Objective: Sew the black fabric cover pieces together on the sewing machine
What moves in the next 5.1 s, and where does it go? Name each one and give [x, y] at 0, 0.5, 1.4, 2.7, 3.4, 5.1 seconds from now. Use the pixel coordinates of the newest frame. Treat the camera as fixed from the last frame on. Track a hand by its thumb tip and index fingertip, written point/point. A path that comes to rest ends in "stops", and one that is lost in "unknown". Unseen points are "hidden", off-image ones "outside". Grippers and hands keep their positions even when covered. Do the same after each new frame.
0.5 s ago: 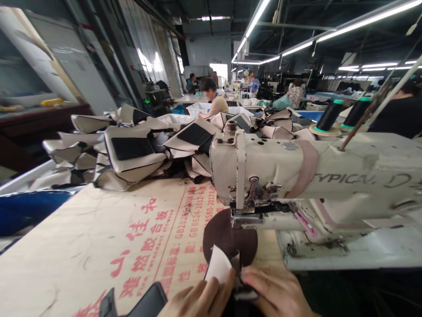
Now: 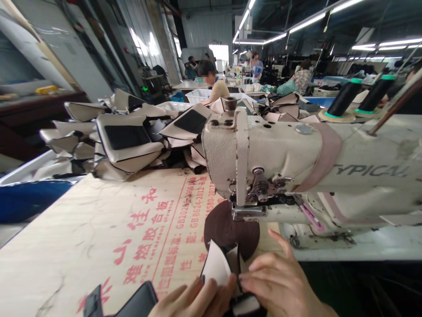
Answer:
black fabric cover piece with beige backing and buckle: [231, 286] [235, 303] outside [198, 299] outside hidden
right hand: [251, 292]/[239, 290] [247, 294]/[249, 298] [230, 269]/[227, 273] [214, 260]/[211, 265] [209, 258]/[213, 267] unknown

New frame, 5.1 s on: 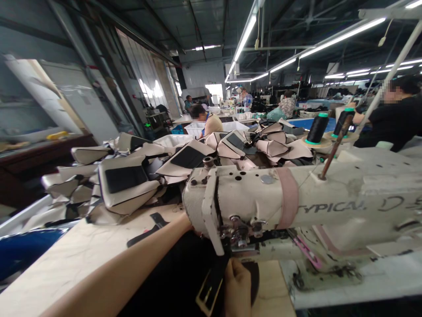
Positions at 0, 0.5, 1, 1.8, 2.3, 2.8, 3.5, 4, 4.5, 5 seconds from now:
black fabric cover piece with beige backing and buckle: hidden [180, 278] [156, 271] [163, 272] [167, 278] [163, 288] [162, 284] [161, 287] [159, 287] [159, 284]

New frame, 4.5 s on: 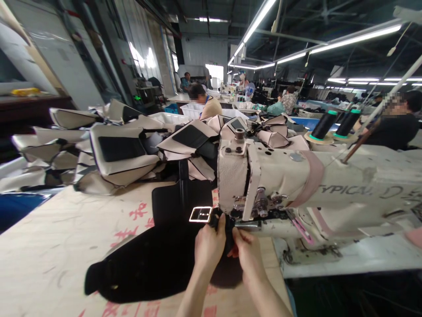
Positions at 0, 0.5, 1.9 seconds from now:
right hand: [233, 225]/[231, 245] [232, 224]/[233, 244] [315, 249]/[310, 245]

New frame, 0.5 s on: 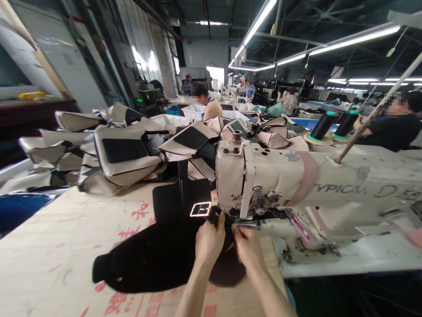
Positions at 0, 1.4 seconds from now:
right hand: [231, 224]/[233, 244] [313, 249]/[308, 245]

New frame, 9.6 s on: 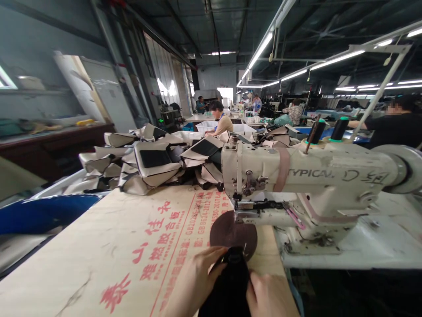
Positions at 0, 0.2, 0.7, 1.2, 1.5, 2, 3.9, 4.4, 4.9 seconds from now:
black fabric cover piece with beige backing and buckle: [228, 286] [232, 290] [230, 282] [230, 268] [229, 270] [228, 278] [203, 230] [187, 238] [187, 240]
left hand: [225, 261]/[231, 252] [227, 260]/[236, 254] [221, 252]/[229, 246] [224, 245]/[226, 249] [230, 236]/[222, 252] [226, 238]/[223, 252] unknown
right hand: [253, 283]/[249, 282] [248, 263]/[239, 246] [244, 249]/[234, 236] [242, 246]/[231, 246] [242, 246]/[241, 257] [242, 246]/[233, 247] [234, 211]/[231, 215] [234, 214]/[232, 218] unknown

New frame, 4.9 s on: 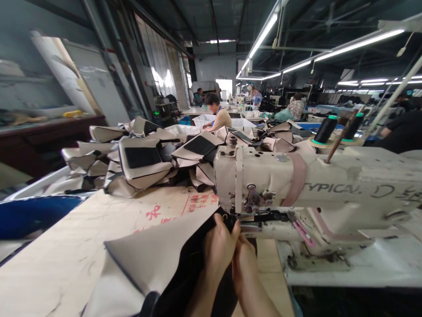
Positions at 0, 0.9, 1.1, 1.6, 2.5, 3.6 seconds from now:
black fabric cover piece with beige backing and buckle: [173, 269] [175, 255] [176, 257] [178, 259] [174, 265] hidden
left hand: [235, 222]/[225, 222] [230, 218]/[223, 215] [230, 218]/[223, 213] [230, 218]/[226, 216] [230, 217]/[226, 218] unknown

